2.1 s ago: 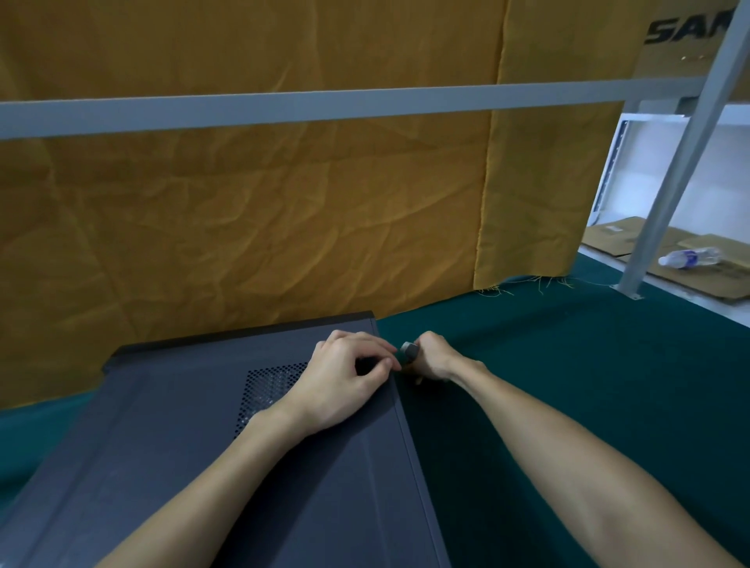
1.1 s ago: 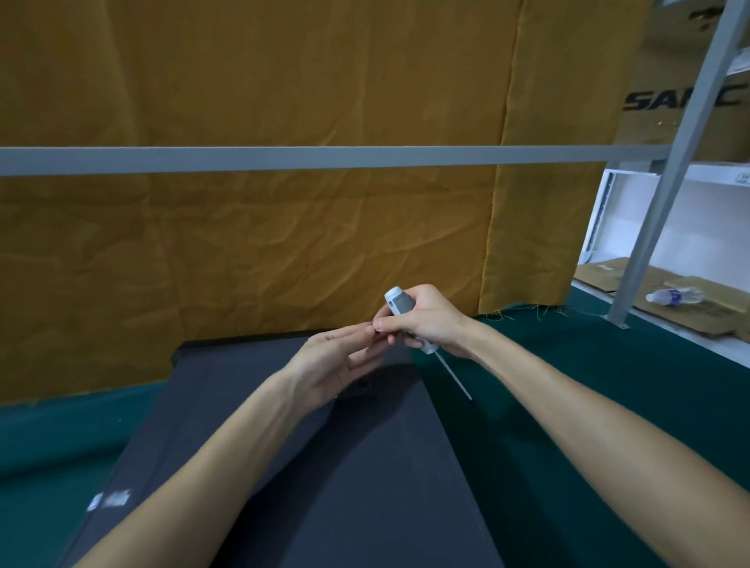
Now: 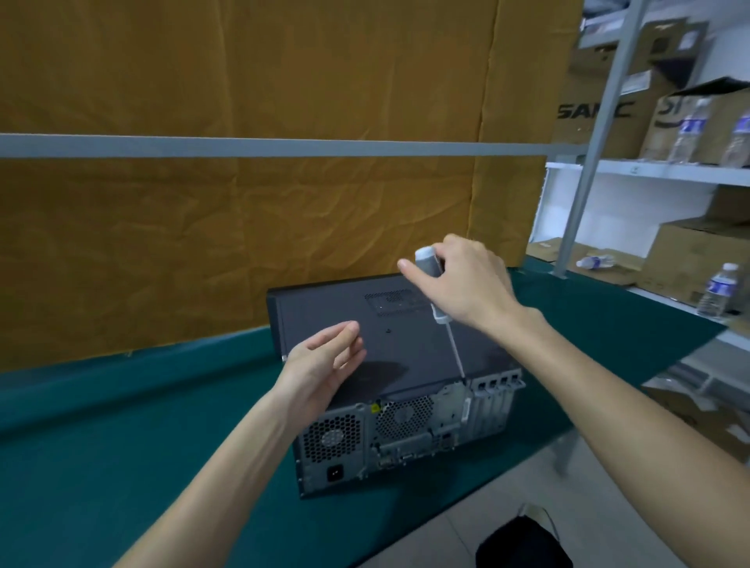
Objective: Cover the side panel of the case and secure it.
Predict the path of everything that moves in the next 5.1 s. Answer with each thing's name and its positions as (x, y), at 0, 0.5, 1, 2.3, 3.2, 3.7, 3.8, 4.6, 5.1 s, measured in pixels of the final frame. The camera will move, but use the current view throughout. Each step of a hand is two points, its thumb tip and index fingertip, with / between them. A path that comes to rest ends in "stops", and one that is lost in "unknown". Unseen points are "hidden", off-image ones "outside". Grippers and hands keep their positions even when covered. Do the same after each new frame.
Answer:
gray and white screwdriver: (438, 305) (443, 373) (435, 433) (420, 490) (406, 492) (417, 487) (417, 491) (408, 506) (413, 498)
small black screw: hidden (355, 358) (344, 378) (376, 411) (376, 424) hidden hidden hidden hidden
left hand: (355, 326)/(359, 326) (348, 369)/(351, 361) (338, 377)/(341, 371) (381, 406)/(388, 411) (384, 413)/(394, 421) (399, 418)/(403, 429) (397, 413)/(403, 428) (401, 419)/(402, 443) (390, 422)/(412, 429)
right hand: (403, 258)/(440, 284) (472, 363)/(463, 368) (463, 437)/(461, 433) (416, 516)/(421, 456) (390, 506)/(415, 494) (398, 510)/(416, 509) (400, 501)/(407, 506) (382, 499)/(385, 515) (400, 478)/(387, 497)

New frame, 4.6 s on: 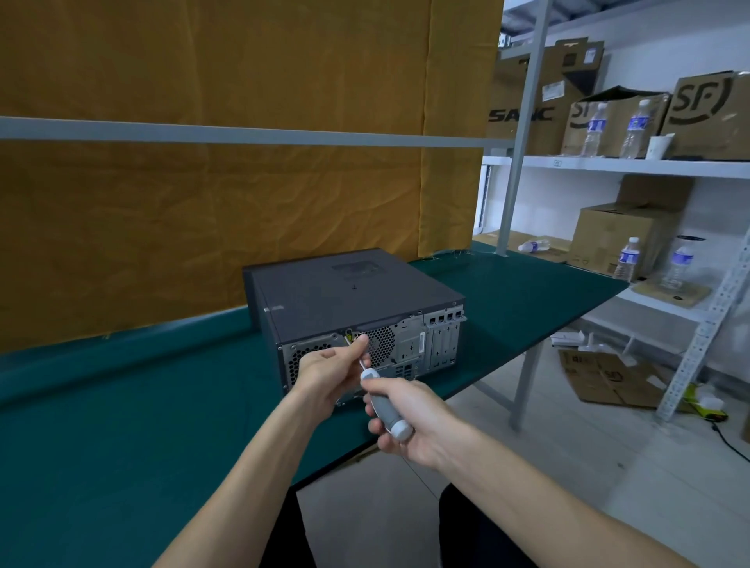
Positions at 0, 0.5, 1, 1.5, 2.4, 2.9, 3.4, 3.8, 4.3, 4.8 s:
gray and white screwdriver: (376, 390) (380, 384) (370, 384) (376, 376) (407, 272) (401, 272) (399, 275) (404, 274) (501, 324) (503, 334)
small black screw: (354, 287) (354, 287) (354, 287) (354, 287) (354, 283) (354, 262) (355, 240) (358, 242) (450, 287) (459, 305)
left hand: (368, 337)/(370, 355) (359, 341)/(377, 346) (323, 325)/(320, 336) (334, 330)/(335, 319) (352, 282)/(352, 281) (352, 253)/(354, 257) (353, 235)/(359, 239) (353, 237)/(360, 242) (452, 289)/(458, 292) (463, 314)/(464, 309)
right hand: (356, 386)/(360, 401) (369, 370)/(360, 386) (355, 366)/(350, 395) (360, 359)/(365, 389) (398, 277)/(401, 287) (391, 275)/(394, 285) (391, 278)/(388, 276) (395, 279)/(391, 278) (486, 323)/(501, 326) (490, 336)/(506, 338)

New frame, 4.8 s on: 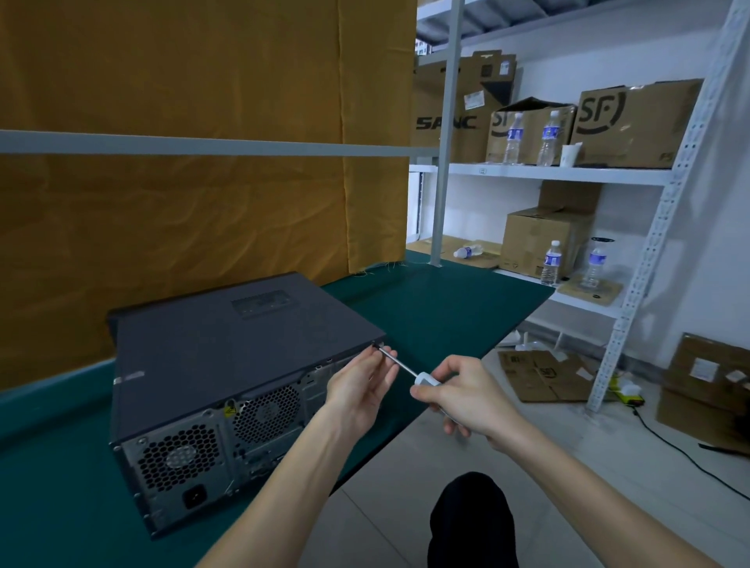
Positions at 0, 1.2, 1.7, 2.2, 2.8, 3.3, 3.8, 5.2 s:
gray and white screwdriver: (427, 382) (424, 380) (424, 384) (427, 377) (424, 378) (424, 376) (420, 375) (369, 331)
left hand: (382, 358)/(384, 350) (397, 345)/(401, 357) (383, 346)/(388, 364) (365, 343)/(371, 328) (369, 342)/(370, 327) (368, 343)/(369, 325) (366, 345)/(371, 329) (338, 302)/(340, 298)
right hand: (411, 387)/(430, 385) (418, 372)/(433, 377) (416, 373)/(416, 401) (413, 378)/(436, 381) (407, 384)/(428, 385) (409, 382)/(438, 392) (413, 360)/(424, 391) (370, 339)/(372, 338)

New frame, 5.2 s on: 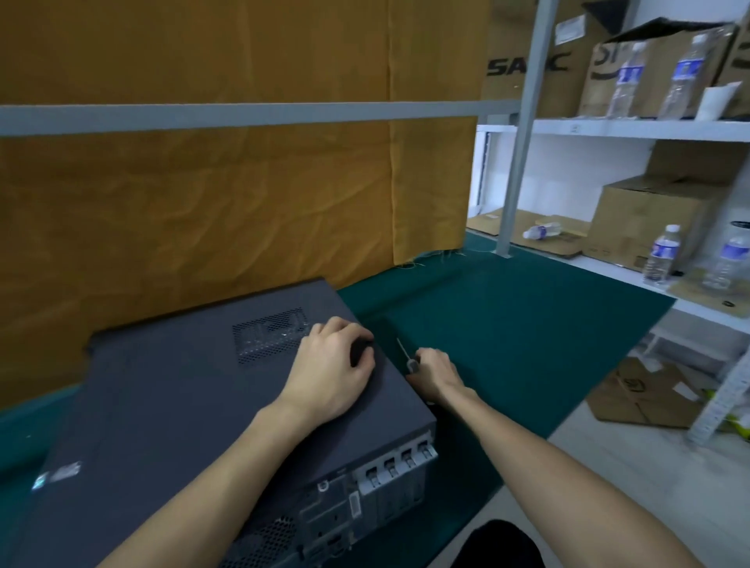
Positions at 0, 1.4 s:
left hand: (369, 344)/(372, 334) (139, 448)/(109, 420)
right hand: (414, 375)/(417, 375) (319, 371)/(339, 335)

